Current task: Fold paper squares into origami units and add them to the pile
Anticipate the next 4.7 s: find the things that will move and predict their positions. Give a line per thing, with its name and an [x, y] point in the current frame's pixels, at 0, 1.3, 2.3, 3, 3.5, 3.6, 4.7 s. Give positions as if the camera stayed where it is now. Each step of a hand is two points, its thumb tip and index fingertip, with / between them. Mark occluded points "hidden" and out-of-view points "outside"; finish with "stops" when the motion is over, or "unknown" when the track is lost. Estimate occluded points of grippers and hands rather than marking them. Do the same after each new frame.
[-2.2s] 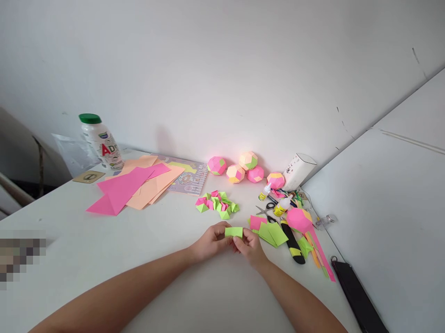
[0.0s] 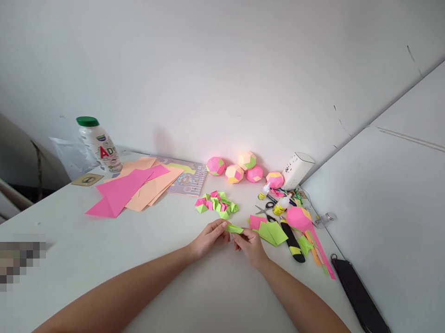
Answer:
left hand: [228, 222]/[231, 232] [232, 229]/[235, 232] [233, 229]/[237, 231] [235, 235]/[237, 237] stops
right hand: [233, 234]/[235, 242] [234, 238]/[233, 233] [234, 235]/[232, 237] [236, 234]/[236, 237] [237, 234]/[237, 237] [237, 234]/[238, 235] [236, 231]/[237, 240]

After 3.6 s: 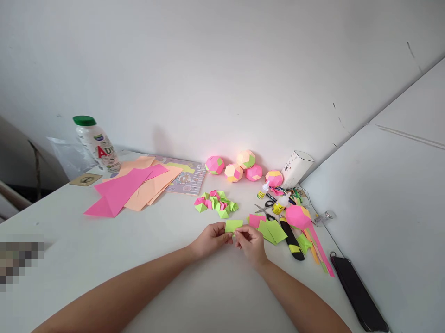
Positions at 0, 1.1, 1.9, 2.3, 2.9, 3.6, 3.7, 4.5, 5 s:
small lime-green paper square: [234, 226] [232, 228] [231, 228] [231, 229] [231, 230] [231, 228] [236, 225] [234, 226] [235, 238]
left hand: [233, 234]/[235, 236] [234, 233]/[234, 234] [236, 237]/[233, 249] [235, 235]/[235, 242] [234, 238]/[232, 245] [234, 237]/[236, 241] [231, 234]/[228, 238] [231, 226]/[228, 225] [234, 235]/[231, 237]

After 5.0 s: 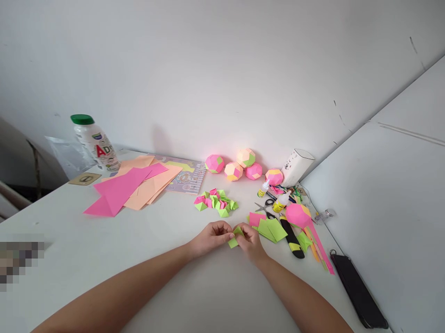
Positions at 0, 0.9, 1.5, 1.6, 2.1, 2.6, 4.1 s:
left hand: [234, 234]/[231, 236] [232, 233]/[236, 225] [233, 233]/[236, 224] [233, 233]/[236, 224] [233, 233]/[236, 225] [232, 232]/[236, 226] [233, 233]/[238, 231]
right hand: [235, 234]/[237, 238] [234, 234]/[237, 238] [235, 231]/[236, 237] [235, 231]/[236, 236] [236, 231]/[236, 237] [235, 231]/[235, 237] [235, 230]/[236, 229]

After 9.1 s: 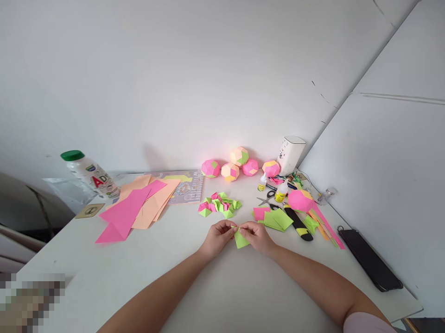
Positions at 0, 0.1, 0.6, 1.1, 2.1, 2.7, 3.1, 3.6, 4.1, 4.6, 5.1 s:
small lime-green paper square: [241, 239] [241, 239] [241, 240] [242, 240] [237, 235] [241, 234] [239, 231] [236, 228] [236, 232] stops
left hand: [238, 228]/[237, 229] [237, 228]/[236, 229] [237, 229]/[234, 233] [235, 228]/[234, 228] [233, 226]/[230, 230] [233, 224]/[230, 228] [230, 221]/[230, 222] [229, 219]/[228, 215] [235, 225]/[229, 222] [236, 229]/[237, 218] [238, 231]/[239, 220]
right hand: [240, 230]/[237, 233] [240, 230]/[238, 233] [239, 231]/[238, 236] [240, 230]/[239, 234] [246, 226]/[249, 229] [243, 226]/[246, 230] [243, 225]/[243, 225] [242, 226]/[238, 223] [241, 227]/[241, 217] [240, 229]/[240, 221] [241, 227]/[243, 228]

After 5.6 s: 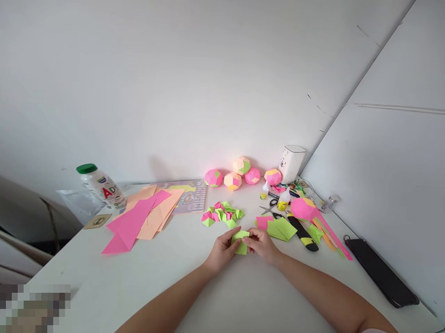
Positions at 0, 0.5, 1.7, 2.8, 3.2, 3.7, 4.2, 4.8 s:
left hand: [241, 240]/[242, 228] [241, 242]/[242, 229] [243, 241]/[247, 236] [243, 241]/[248, 241] [242, 239]/[246, 239] [243, 241]/[243, 243] [242, 239]/[241, 245] [242, 239]/[240, 239]
right hand: [243, 238]/[246, 242] [244, 238]/[246, 245] [245, 236]/[244, 236] [247, 233]/[246, 236] [252, 227]/[250, 233] [247, 233]/[247, 236] [245, 238]/[242, 236] [244, 237]/[242, 240]

